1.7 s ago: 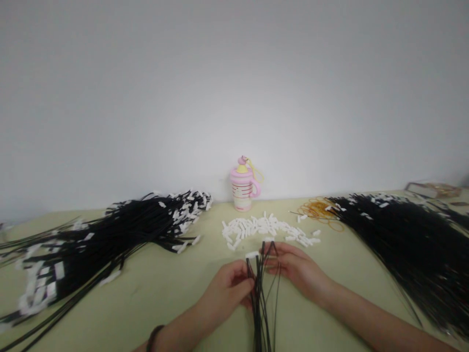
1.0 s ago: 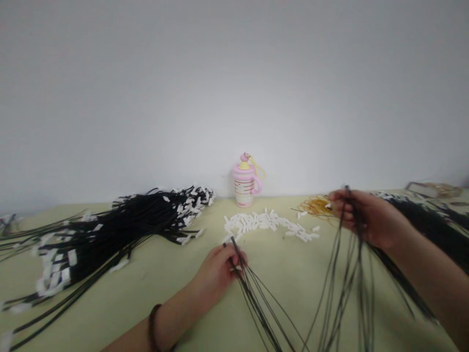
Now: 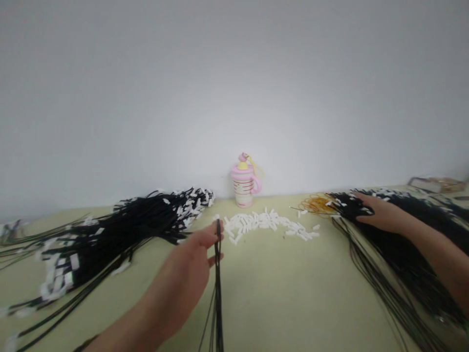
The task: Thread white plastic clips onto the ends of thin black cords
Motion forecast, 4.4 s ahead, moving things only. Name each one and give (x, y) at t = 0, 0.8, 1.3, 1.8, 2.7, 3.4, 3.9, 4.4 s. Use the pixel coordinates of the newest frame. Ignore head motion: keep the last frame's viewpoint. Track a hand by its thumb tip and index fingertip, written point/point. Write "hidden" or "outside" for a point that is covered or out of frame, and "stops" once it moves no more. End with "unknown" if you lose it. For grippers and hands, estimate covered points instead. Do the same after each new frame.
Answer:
bunch of black cords with white connector: (219, 298) (238, 296) (251, 306) (244, 301) (253, 292) (250, 300) (246, 313) (245, 312)
small white plastic clip: hidden hidden hidden hidden (294, 231) (263, 266) (275, 310) outside
right hand: (357, 213)/(352, 195) (236, 267)/(230, 255) (269, 275)/(256, 273) (270, 293)/(255, 285) (289, 239)/(286, 239) (268, 264)/(263, 271) unknown

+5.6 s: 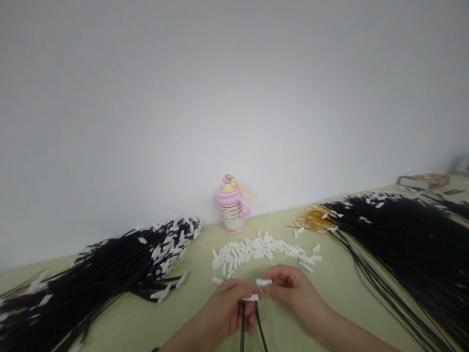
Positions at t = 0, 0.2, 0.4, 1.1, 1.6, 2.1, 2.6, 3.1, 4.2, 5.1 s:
bunch of black cords with white connector: (251, 325) (255, 323) (257, 330) (264, 339) (266, 340) (267, 343) (267, 344) (263, 346) (264, 347) (254, 345)
small white plastic clip: (264, 283) (265, 280) (273, 291) (259, 290) (268, 285) (266, 286) (264, 292) (262, 283) (266, 289) (249, 273)
left hand: (256, 293)/(262, 297) (258, 287)/(262, 295) (258, 290)/(265, 298) (262, 293)/(266, 303) (259, 292)/(264, 296) (259, 293)/(264, 295) (262, 293)/(265, 305) (256, 286)/(258, 298) (259, 291)/(261, 303) (244, 275)/(244, 282)
right hand: (264, 289)/(264, 279) (267, 288)/(264, 281) (273, 290)/(268, 291) (262, 294)/(262, 295) (271, 278)/(273, 283) (267, 278)/(272, 287) (266, 285)/(271, 290) (261, 296)/(270, 306) (260, 301)/(262, 322) (313, 233)/(308, 228)

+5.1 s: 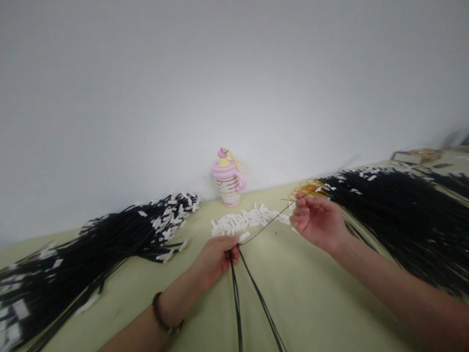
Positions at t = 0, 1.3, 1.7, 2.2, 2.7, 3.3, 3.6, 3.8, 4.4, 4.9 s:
bunch of black cords with white connector: (248, 288) (252, 293) (252, 294) (253, 295) (256, 303) (255, 303) (243, 287) (236, 296) (252, 302) (255, 301)
small white plastic clip: (244, 237) (248, 239) (248, 239) (250, 241) (258, 250) (258, 251) (242, 226) (249, 240) (256, 248) (258, 248)
left hand: (239, 238)/(240, 244) (243, 241)/(244, 249) (244, 240)/(244, 249) (246, 242)/(245, 253) (254, 251)/(252, 263) (253, 251)/(252, 265) (234, 229)/(235, 238) (241, 239)/(239, 251) (250, 249)/(250, 258) (253, 251)/(252, 260)
right hand: (304, 199)/(300, 195) (271, 264)/(280, 273) (270, 266)/(279, 275) (269, 268)/(277, 276) (269, 262)/(271, 270) (265, 262)/(267, 269) (270, 281)/(261, 284) (268, 252)/(260, 256) (254, 273)/(262, 288) (256, 261)/(257, 274)

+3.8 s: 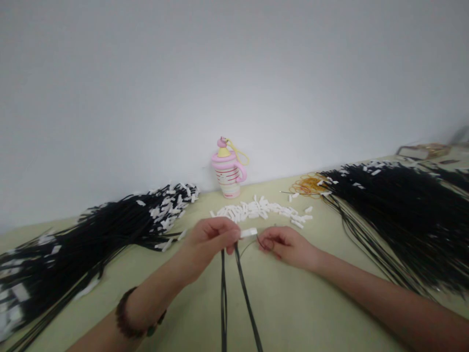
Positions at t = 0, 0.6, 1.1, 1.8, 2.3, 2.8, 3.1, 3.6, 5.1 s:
bunch of black cords with white connector: (234, 286) (250, 291) (253, 290) (255, 283) (254, 279) (252, 281) stops
small white plastic clip: (249, 232) (256, 239) (258, 239) (252, 236) (248, 233) (249, 232) (250, 234) (250, 234) (247, 231)
left hand: (240, 231)/(238, 243) (250, 240)/(250, 250) (252, 243)/(251, 251) (247, 237)/(244, 249) (244, 235)/(244, 244) (243, 233)/(241, 245) (245, 234)/(244, 246) (245, 236)/(244, 247) (241, 231)/(240, 242)
right hand: (268, 244)/(260, 247) (253, 264)/(261, 278) (255, 253)/(256, 265) (328, 173)/(324, 168) (281, 211)/(278, 220) (265, 248)/(272, 261) (265, 248)/(272, 261) (267, 252)/(277, 263) (266, 251)/(263, 251)

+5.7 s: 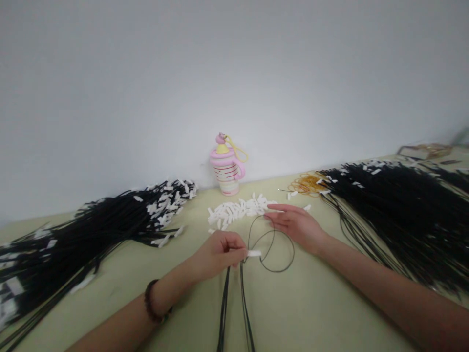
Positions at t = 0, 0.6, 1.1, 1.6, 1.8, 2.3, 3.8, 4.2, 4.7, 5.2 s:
bunch of black cords with white connector: (242, 279) (244, 283) (248, 281) (249, 281) (249, 281) (248, 279) (252, 277) (259, 278) (258, 281) (258, 291)
small white plastic clip: (254, 253) (252, 237) (251, 234) (251, 234) (248, 233) (244, 230) (242, 227) (244, 228) (246, 230) (254, 242)
left hand: (249, 251)/(244, 258) (247, 237)/(244, 249) (245, 235)/(242, 246) (246, 235)/(243, 245) (243, 233)/(241, 244) (240, 230)/(238, 242) (239, 229)/(238, 241) (240, 232)/(243, 246) (242, 233)/(242, 249) (250, 244)/(247, 257)
right hand: (278, 217)/(269, 210) (250, 264)/(257, 275) (256, 257)/(251, 269) (253, 271)/(253, 264) (255, 268)/(256, 260) (302, 205)/(295, 200) (265, 246)/(267, 261) (263, 246)/(270, 263) (264, 251)/(274, 264) (267, 254)/(269, 255)

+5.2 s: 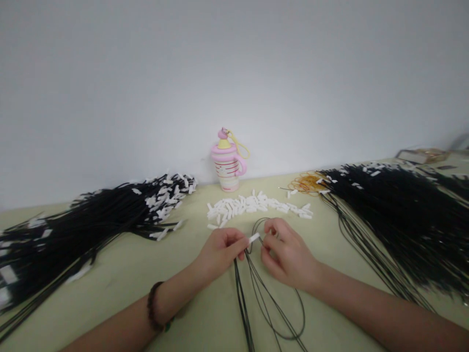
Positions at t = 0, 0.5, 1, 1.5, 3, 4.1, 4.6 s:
bunch of black cords with white connector: (257, 286) (258, 287) (252, 274) (243, 279) (246, 282) (250, 279) (250, 280)
small white plastic clip: (254, 238) (257, 240) (243, 222) (254, 251) (250, 237) (245, 229) (246, 228)
left hand: (251, 239)/(247, 253) (252, 240)/(249, 252) (238, 226)/(238, 239) (248, 250)/(244, 259) (244, 238)/(242, 249) (240, 230)/(238, 244) (241, 229)/(239, 243)
right hand: (267, 250)/(268, 251) (267, 253)/(266, 257) (265, 247)/(260, 245) (270, 230)/(265, 220) (355, 154)/(349, 150) (269, 251)/(275, 262) (270, 248)/(275, 261)

